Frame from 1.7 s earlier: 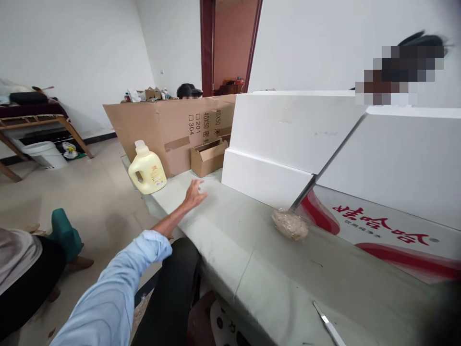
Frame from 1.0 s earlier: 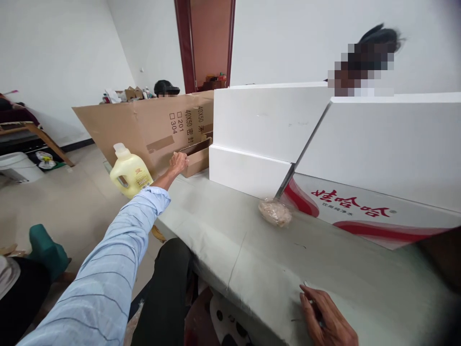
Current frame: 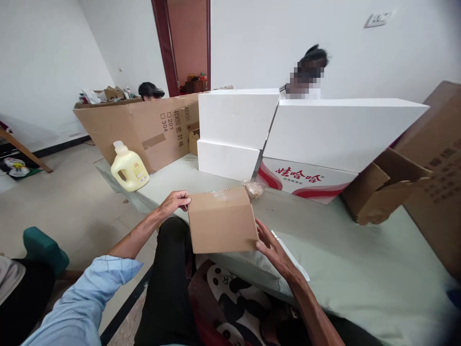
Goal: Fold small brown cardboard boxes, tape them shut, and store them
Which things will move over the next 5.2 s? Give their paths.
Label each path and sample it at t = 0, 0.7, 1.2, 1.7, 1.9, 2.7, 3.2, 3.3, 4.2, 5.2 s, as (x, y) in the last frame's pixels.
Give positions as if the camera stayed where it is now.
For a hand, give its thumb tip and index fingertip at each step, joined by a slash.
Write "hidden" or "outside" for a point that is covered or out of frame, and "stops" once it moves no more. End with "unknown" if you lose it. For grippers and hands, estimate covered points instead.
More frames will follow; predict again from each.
small brown cardboard box: (222, 221) (238, 230) (240, 229) (233, 229) (233, 224) (231, 234) (233, 232) (232, 225) (229, 214) (230, 216)
white utility knife: (292, 258) (292, 258) (292, 258) (292, 258) (292, 258) (292, 258) (292, 258) (292, 258) (242, 219) (240, 216)
left hand: (193, 200)/(189, 204) (203, 246)/(215, 213) (202, 233)/(215, 204) (203, 223)/(199, 189) (203, 221)/(206, 203) (193, 255)/(208, 205) (203, 247)/(207, 202) (204, 242)/(204, 196) (207, 236)/(201, 212) (209, 239)/(204, 210)
right hand: (255, 239)/(252, 218) (272, 246)/(261, 237) (274, 250)/(263, 234) (264, 260)/(264, 230) (250, 255)/(256, 225) (262, 238)/(252, 229) (276, 227)/(261, 237) (280, 234)/(278, 238) (256, 227)/(249, 224) (255, 222)/(258, 225)

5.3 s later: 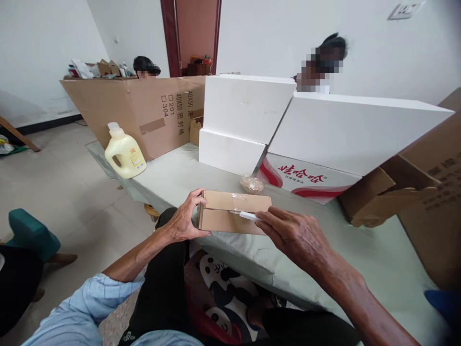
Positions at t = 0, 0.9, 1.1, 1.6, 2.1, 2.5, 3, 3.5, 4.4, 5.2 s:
white utility knife: (250, 216) (249, 212) (306, 216) (295, 257) stops
left hand: (209, 233)/(206, 204) (208, 231)/(212, 210) (203, 232)/(208, 209) (203, 236)/(210, 210) (205, 221)/(210, 209) (212, 218)/(217, 204) (219, 194)/(221, 197) (191, 206)/(210, 205) (198, 217)/(199, 193) (203, 206)/(187, 179)
right hand: (259, 219)/(261, 223) (272, 216)/(273, 225) (302, 218)/(297, 216) (285, 233)/(284, 223) (246, 229)/(249, 220) (247, 232)/(250, 226) (246, 235)/(248, 234) (246, 230)/(240, 218) (248, 215)/(266, 212) (251, 214)/(271, 203)

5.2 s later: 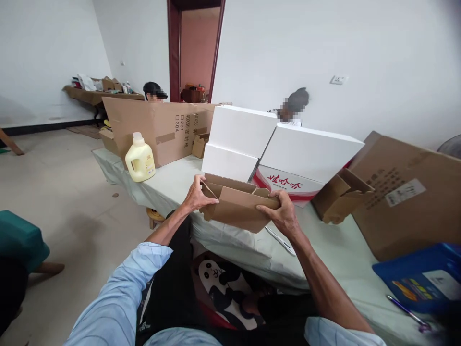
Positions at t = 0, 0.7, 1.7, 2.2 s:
small brown cardboard box: (238, 204) (236, 209) outside (380, 215)
left hand: (218, 202)/(205, 180) (211, 192)/(192, 173) (216, 206)/(211, 198) (221, 213)/(217, 213)
right hand: (257, 204)/(270, 197) (254, 236)/(254, 240) outside/(457, 255) (366, 222)/(370, 229)

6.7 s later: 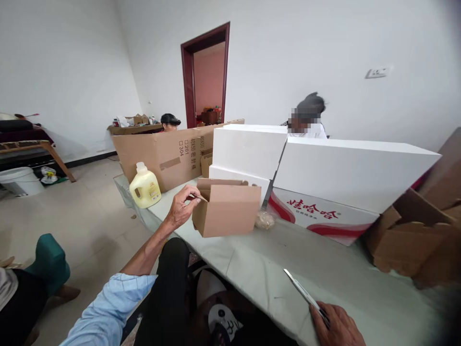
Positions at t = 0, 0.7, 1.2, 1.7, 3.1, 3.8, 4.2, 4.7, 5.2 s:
small brown cardboard box: (226, 208) (228, 240) (228, 245) (237, 252) (231, 241) (231, 246) (232, 249) (236, 251) (232, 246)
white utility knife: (306, 296) (306, 296) (306, 296) hidden (312, 259) (244, 247) (245, 249) (250, 249) (302, 255)
strip of clear tape: hidden hidden hidden hidden (232, 228) (236, 242) (236, 247) (240, 249) (235, 240)
left hand: (199, 199)/(200, 198) (186, 236)/(185, 237) (188, 242)/(194, 218) (194, 268)/(214, 241) (204, 261)/(202, 233) (202, 268)/(203, 240) (203, 269)/(205, 241) (204, 269)/(206, 242) (202, 266)/(202, 239)

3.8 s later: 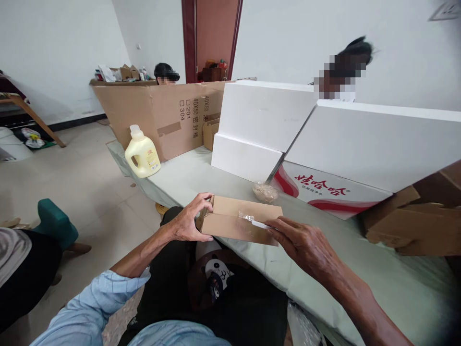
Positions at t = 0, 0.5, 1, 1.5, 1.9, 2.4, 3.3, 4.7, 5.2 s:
white utility knife: (260, 225) (261, 227) (265, 226) (314, 230) (322, 268) stops
strip of clear tape: (246, 216) (246, 221) (250, 223) (245, 214) (246, 213) (247, 210) (235, 205) (242, 203) (242, 194)
left hand: (209, 238)/(210, 213) (210, 240)/(213, 215) (211, 239)/(215, 216) (209, 237)/(210, 212) (210, 237)/(211, 213) (210, 238)/(215, 211) (228, 213)/(222, 210) (242, 203)/(234, 204) (242, 193)/(234, 193)
right hand: (271, 228)/(262, 227) (270, 228)/(266, 230) (278, 219)/(285, 235) (315, 236)/(314, 239) (293, 240)/(296, 229) (255, 229)/(263, 219) (247, 233)/(253, 227) (249, 223)/(257, 205) (252, 222)/(255, 204)

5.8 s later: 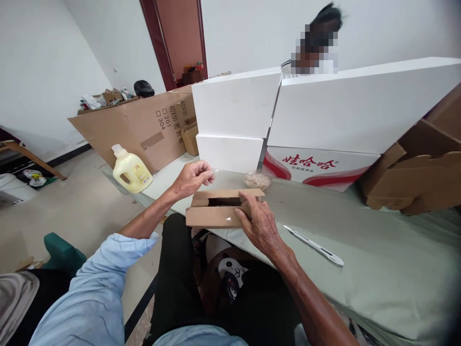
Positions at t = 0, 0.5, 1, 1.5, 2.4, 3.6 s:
strip of clear tape: (216, 180) (225, 206) (226, 209) (224, 205) (224, 207) (224, 194)
left hand: (216, 174)/(211, 178) (221, 202)/(214, 206) (222, 211)/(221, 216) (217, 204)/(220, 200) (221, 197)/(222, 203) (223, 189)/(216, 191)

